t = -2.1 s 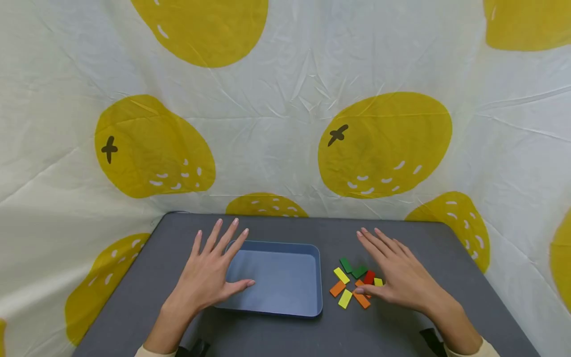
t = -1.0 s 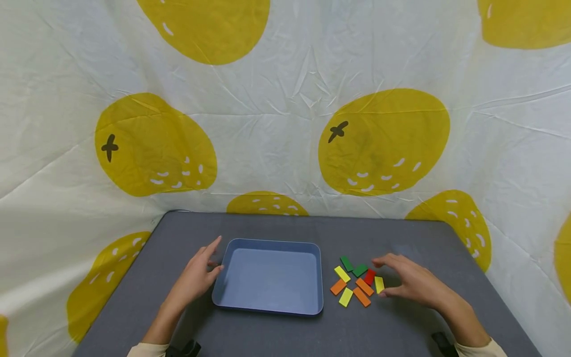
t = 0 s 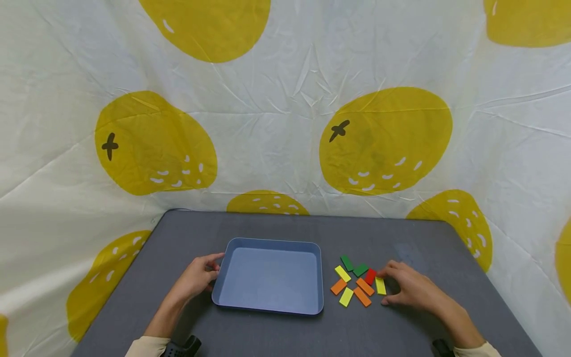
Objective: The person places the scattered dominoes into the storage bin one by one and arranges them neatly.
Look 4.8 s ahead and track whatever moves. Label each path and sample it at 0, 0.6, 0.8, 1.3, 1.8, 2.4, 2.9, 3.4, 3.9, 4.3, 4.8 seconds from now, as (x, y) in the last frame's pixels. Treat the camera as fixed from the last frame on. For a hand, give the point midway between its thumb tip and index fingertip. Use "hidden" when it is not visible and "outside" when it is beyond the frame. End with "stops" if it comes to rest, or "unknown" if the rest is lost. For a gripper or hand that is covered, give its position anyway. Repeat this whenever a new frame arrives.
yellow domino: (380, 286) (381, 285) (381, 285) (375, 278) (357, 268) (335, 258) (318, 255) (300, 257) (284, 256) (272, 259) (257, 261)
right hand: (384, 295) (385, 292) (385, 292) (379, 282) (362, 273) (340, 263) (324, 260) (305, 261) (288, 260) (277, 263) (261, 266)

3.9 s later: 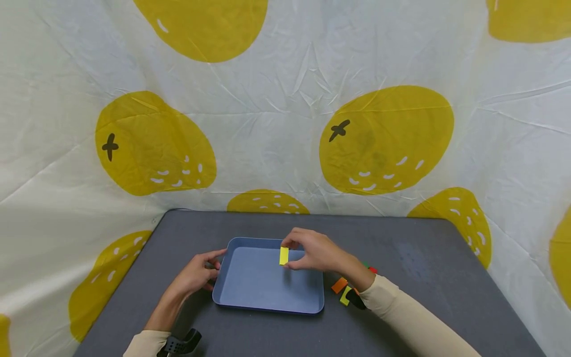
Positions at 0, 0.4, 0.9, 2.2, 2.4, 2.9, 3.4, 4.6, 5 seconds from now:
yellow domino: (284, 256) (272, 258) (257, 261) (238, 271) stops
right hand: (289, 259) (277, 262) (262, 265) (242, 274) (241, 273) (252, 268) (266, 270) (324, 269) (340, 277)

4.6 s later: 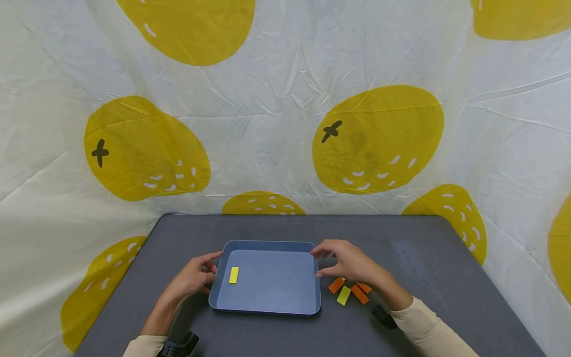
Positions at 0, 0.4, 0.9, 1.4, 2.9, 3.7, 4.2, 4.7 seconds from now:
yellow domino: (344, 296) (344, 296) (344, 296) (344, 296) (347, 292) (342, 286) (333, 282) (319, 277)
right hand: (320, 268) (336, 275) (347, 291) (349, 299) (352, 296) (347, 290) (338, 286) (324, 282)

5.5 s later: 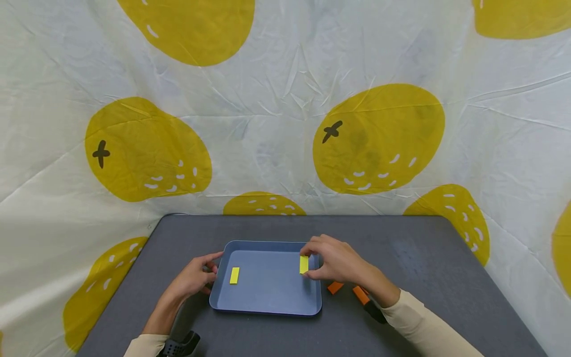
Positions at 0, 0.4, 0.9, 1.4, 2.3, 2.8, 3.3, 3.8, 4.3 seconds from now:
yellow domino: (304, 265) (291, 263) (274, 264) (259, 267) (248, 270) (244, 270) (241, 272) stops
right hand: (308, 270) (296, 267) (277, 268) (262, 271) (251, 273) (249, 275) (245, 276) (247, 270) (260, 265)

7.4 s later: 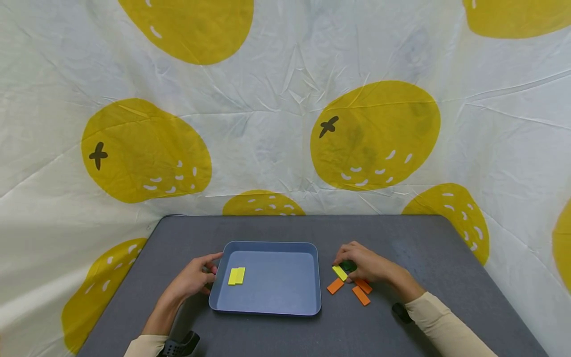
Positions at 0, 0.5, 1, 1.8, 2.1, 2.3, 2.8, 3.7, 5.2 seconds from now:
yellow domino: (340, 273) (341, 269) (340, 267) (326, 257) (319, 256) (313, 257) (299, 256) (271, 260) (249, 272)
right hand: (346, 275) (346, 272) (346, 271) (331, 261) (323, 262) (317, 261) (303, 261) (276, 265) (253, 278)

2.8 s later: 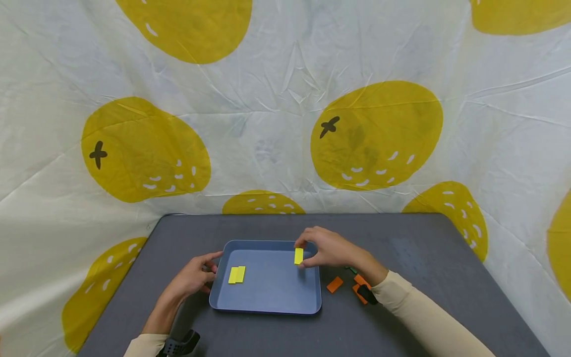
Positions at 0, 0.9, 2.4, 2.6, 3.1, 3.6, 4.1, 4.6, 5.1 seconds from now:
yellow domino: (299, 256) (271, 260) (249, 272) (248, 271) stops
right hand: (303, 260) (275, 265) (253, 277) (252, 277) (249, 277) (250, 274) (261, 273) (285, 267) (309, 263)

